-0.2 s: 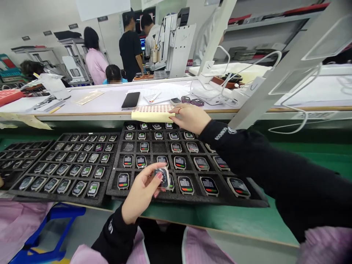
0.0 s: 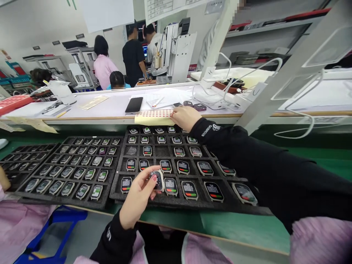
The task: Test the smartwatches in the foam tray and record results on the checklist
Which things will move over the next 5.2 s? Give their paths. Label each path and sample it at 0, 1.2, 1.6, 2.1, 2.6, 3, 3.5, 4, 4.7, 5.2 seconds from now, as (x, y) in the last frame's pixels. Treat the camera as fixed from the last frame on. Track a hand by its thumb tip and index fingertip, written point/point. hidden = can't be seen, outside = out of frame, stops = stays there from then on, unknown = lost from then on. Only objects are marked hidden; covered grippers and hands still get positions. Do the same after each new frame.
silver smartwatch: (157, 180) (158, 170) (156, 167) (159, 177) (153, 176) (194, 230) (207, 235) (198, 220) stops
white pen with red end: (158, 102) (158, 102) (158, 102) (158, 102) (178, 114) (218, 138) (307, 260) (239, 226) (244, 231) (244, 233)
left hand: (159, 174)/(160, 168) (164, 170)/(157, 158) (163, 175)/(153, 155) (163, 178)/(159, 165) (151, 173)/(149, 162) outside/(203, 214) (212, 249)/(210, 223) (202, 229)/(195, 213) (203, 230)/(195, 215) (202, 230)/(193, 218)
right hand: (172, 117)/(174, 119) (172, 118)/(172, 118) (162, 164)/(165, 164) (159, 118)/(156, 117) (156, 103)/(153, 106) (194, 131)/(196, 132) (286, 234)/(269, 243) (202, 212)/(211, 228) (208, 212)/(216, 228) (208, 212)/(217, 229)

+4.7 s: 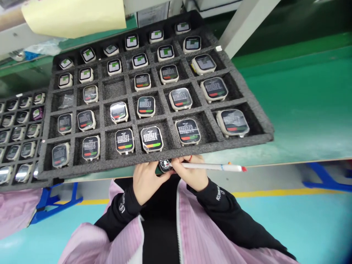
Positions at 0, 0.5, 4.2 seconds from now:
silver smartwatch: (166, 164) (165, 165) (208, 113)
right hand: (174, 157)/(181, 169) (174, 156)/(182, 170) (208, 126)/(232, 116)

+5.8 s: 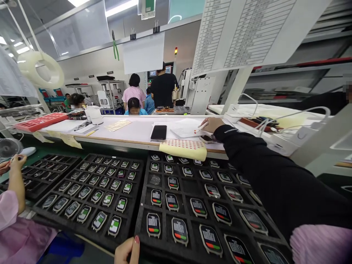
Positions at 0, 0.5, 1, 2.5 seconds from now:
white pen with red end: (202, 126) (207, 127) (183, 137) (139, 134)
right hand: (199, 123)/(201, 127) (203, 130)/(206, 127) (178, 137)/(178, 132) (139, 134)/(143, 130)

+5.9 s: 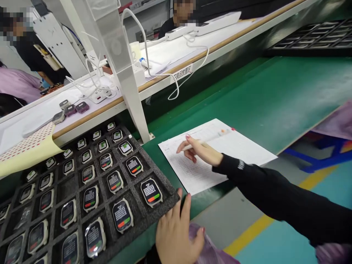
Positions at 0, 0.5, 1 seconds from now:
white pen with red end: (210, 139) (188, 142) (190, 140)
left hand: (203, 228)/(190, 196) (209, 216)/(203, 190) (216, 217)/(210, 195)
right hand: (182, 138)/(181, 153) (163, 145)/(174, 148) (169, 145)/(180, 150)

